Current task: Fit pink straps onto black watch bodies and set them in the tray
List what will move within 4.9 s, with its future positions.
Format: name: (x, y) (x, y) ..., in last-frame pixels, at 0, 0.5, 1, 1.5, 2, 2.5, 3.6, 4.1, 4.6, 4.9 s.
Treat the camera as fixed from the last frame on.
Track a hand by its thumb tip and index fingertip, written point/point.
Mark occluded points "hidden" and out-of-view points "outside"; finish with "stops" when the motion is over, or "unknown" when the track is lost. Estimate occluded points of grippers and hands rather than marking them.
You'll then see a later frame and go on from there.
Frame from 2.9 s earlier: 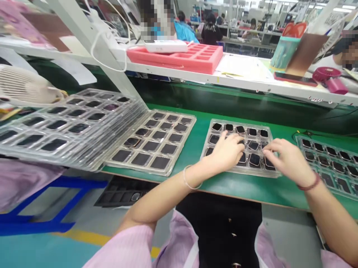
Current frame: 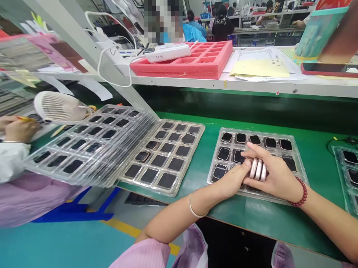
pink watch body with black screen: (253, 168) (248, 171) (250, 179) (251, 183) (252, 184) (252, 185) (250, 175) stops
pink watch body with black screen: (258, 170) (253, 172) (256, 178) (256, 181) (257, 182) (258, 184) (255, 175) stops
pink watch body with black screen: (263, 172) (257, 174) (261, 177) (262, 179) (262, 179) (264, 182) (260, 177) stops
left hand: (253, 158)/(262, 171) (266, 182)/(260, 180) (268, 194)/(261, 177) (269, 191)/(270, 167) (264, 183)/(268, 166) (265, 188)/(270, 170) (263, 190)/(259, 150) (261, 193)/(259, 150) stops
right hand: (244, 177)/(246, 143) (244, 178)/(244, 151) (248, 165)/(241, 147) (258, 157)/(256, 132) (263, 196)/(239, 176) (250, 206)/(232, 171) (243, 185)/(240, 153) (242, 184)/(241, 156) (243, 183)/(241, 157) (244, 184)/(243, 162)

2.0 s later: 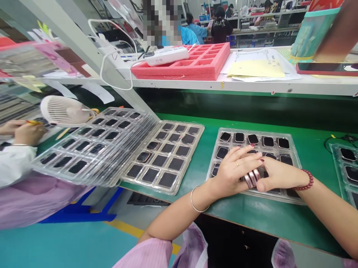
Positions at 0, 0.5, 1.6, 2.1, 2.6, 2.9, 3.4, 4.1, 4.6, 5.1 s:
pink watch body with black screen: (248, 180) (249, 181) (246, 172) (246, 172) (247, 171) (246, 171) (247, 172) (251, 164) (248, 164) (247, 162)
pink watch body with black screen: (253, 178) (254, 180) (251, 171) (251, 171) (252, 170) (252, 170) (253, 172) (258, 165) (255, 166) (253, 165)
pink watch body with black screen: (257, 175) (259, 178) (257, 172) (257, 171) (257, 170) (257, 170) (258, 172) (263, 165) (261, 168) (258, 168)
left hand: (260, 180)/(263, 163) (261, 185)/(265, 167) (259, 186)/(254, 147) (257, 189)/(254, 148) (257, 189)/(253, 147) (257, 189)/(254, 147) (258, 181)/(255, 147) (252, 171)/(256, 142) (252, 174)/(257, 143) (248, 170)/(257, 144)
right hand: (258, 191)/(236, 174) (246, 201)/(229, 169) (240, 182)/(237, 151) (239, 181)/(238, 154) (240, 180)/(238, 155) (240, 181)/(240, 160) (241, 180)/(243, 162) (246, 176)/(248, 159) (245, 172)/(247, 159) (247, 168)/(245, 159)

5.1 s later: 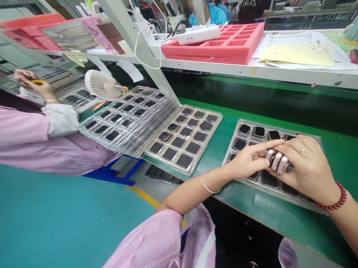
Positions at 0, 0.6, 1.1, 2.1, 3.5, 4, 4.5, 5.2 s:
pink watch body with black screen: (271, 157) (272, 156) (276, 156) (276, 156) (273, 166) (276, 147) (280, 152) (280, 163)
pink watch body with black screen: (277, 162) (277, 160) (280, 159) (280, 160) (275, 166) (262, 145) (266, 150) (268, 163)
pink watch body with black screen: (282, 165) (283, 163) (287, 162) (287, 164) (282, 166) (255, 145) (258, 149) (264, 164)
left hand: (270, 166)/(286, 140) (276, 160)/(281, 139) (272, 151)/(271, 146) (269, 152)/(266, 150) (288, 185)/(289, 159) (268, 148)/(279, 149) (271, 153)/(285, 156) (272, 155)/(285, 171)

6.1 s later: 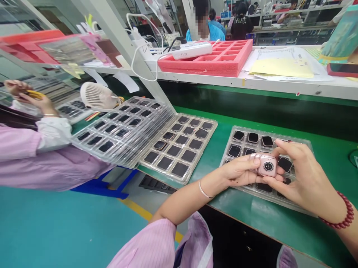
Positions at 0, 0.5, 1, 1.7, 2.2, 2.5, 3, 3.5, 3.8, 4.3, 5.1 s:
pink watch body with black screen: (268, 166) (267, 166) (268, 164) (272, 178) (265, 183) stops
pink watch body with black screen: (259, 159) (258, 159) (259, 159) (258, 153) (254, 149) (262, 156) (267, 166) (272, 163) (292, 176) (286, 189) (286, 189)
pink watch body with black screen: (253, 158) (252, 157) (253, 157) (248, 157) (246, 154) (250, 153) (254, 159) (256, 164) (252, 154) (256, 161) (268, 169)
left hand: (260, 162)/(278, 161) (260, 162)/(277, 161) (264, 160)/(277, 163) (256, 146)/(270, 148) (253, 143)/(264, 142) (259, 153)/(270, 149) (262, 163)/(277, 166) (264, 158)/(274, 162) (254, 143)/(270, 147) (247, 148)/(280, 152) (261, 165)/(282, 159)
right hand: (267, 173)/(275, 141) (268, 172)/(274, 142) (265, 172)/(263, 156) (274, 167)/(270, 174) (266, 174)/(266, 182) (280, 159)/(278, 162) (266, 171)/(266, 156) (272, 164)/(266, 156) (289, 170)/(295, 175) (293, 161)/(290, 165) (265, 176)/(265, 161)

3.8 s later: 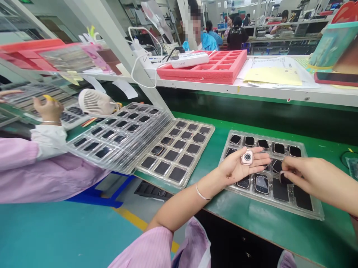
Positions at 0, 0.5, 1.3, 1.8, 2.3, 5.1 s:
clear plastic tray of watches: (265, 170) (265, 170) (265, 170) (265, 170) (265, 170) outside
pink watch body with black screen: (286, 178) (282, 191) (282, 191) (282, 191) (282, 191) hidden
pink watch body with black screen: (247, 157) (250, 164) (262, 171) (263, 174) (306, 197) hidden
left hand: (249, 147)/(264, 150) (241, 151)/(273, 154) (255, 167)/(275, 161) (259, 168)/(271, 163) (272, 180)/(279, 173) (231, 187)/(238, 170)
right hand: (284, 172)/(289, 177) (285, 162)/(283, 167) (260, 178)/(259, 163) (262, 173)/(256, 166) (303, 183)/(297, 185) outside

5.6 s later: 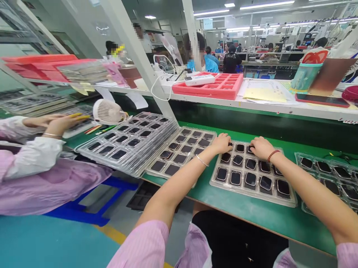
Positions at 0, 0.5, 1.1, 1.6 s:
pink watch body with black screen: (227, 146) (241, 143) (245, 146) (255, 157)
pink watch body with black screen: (240, 148) (240, 148) (244, 149) (254, 160)
pink watch body with black screen: (251, 149) (260, 147) (265, 149) (258, 152)
left hand: (231, 148)/(230, 143) (242, 144)/(242, 142) (248, 149)/(247, 147) (253, 145)/(261, 150)
right hand: (252, 148)/(252, 149) (261, 146)/(260, 147) (266, 150)/(264, 149) (259, 153)/(257, 152)

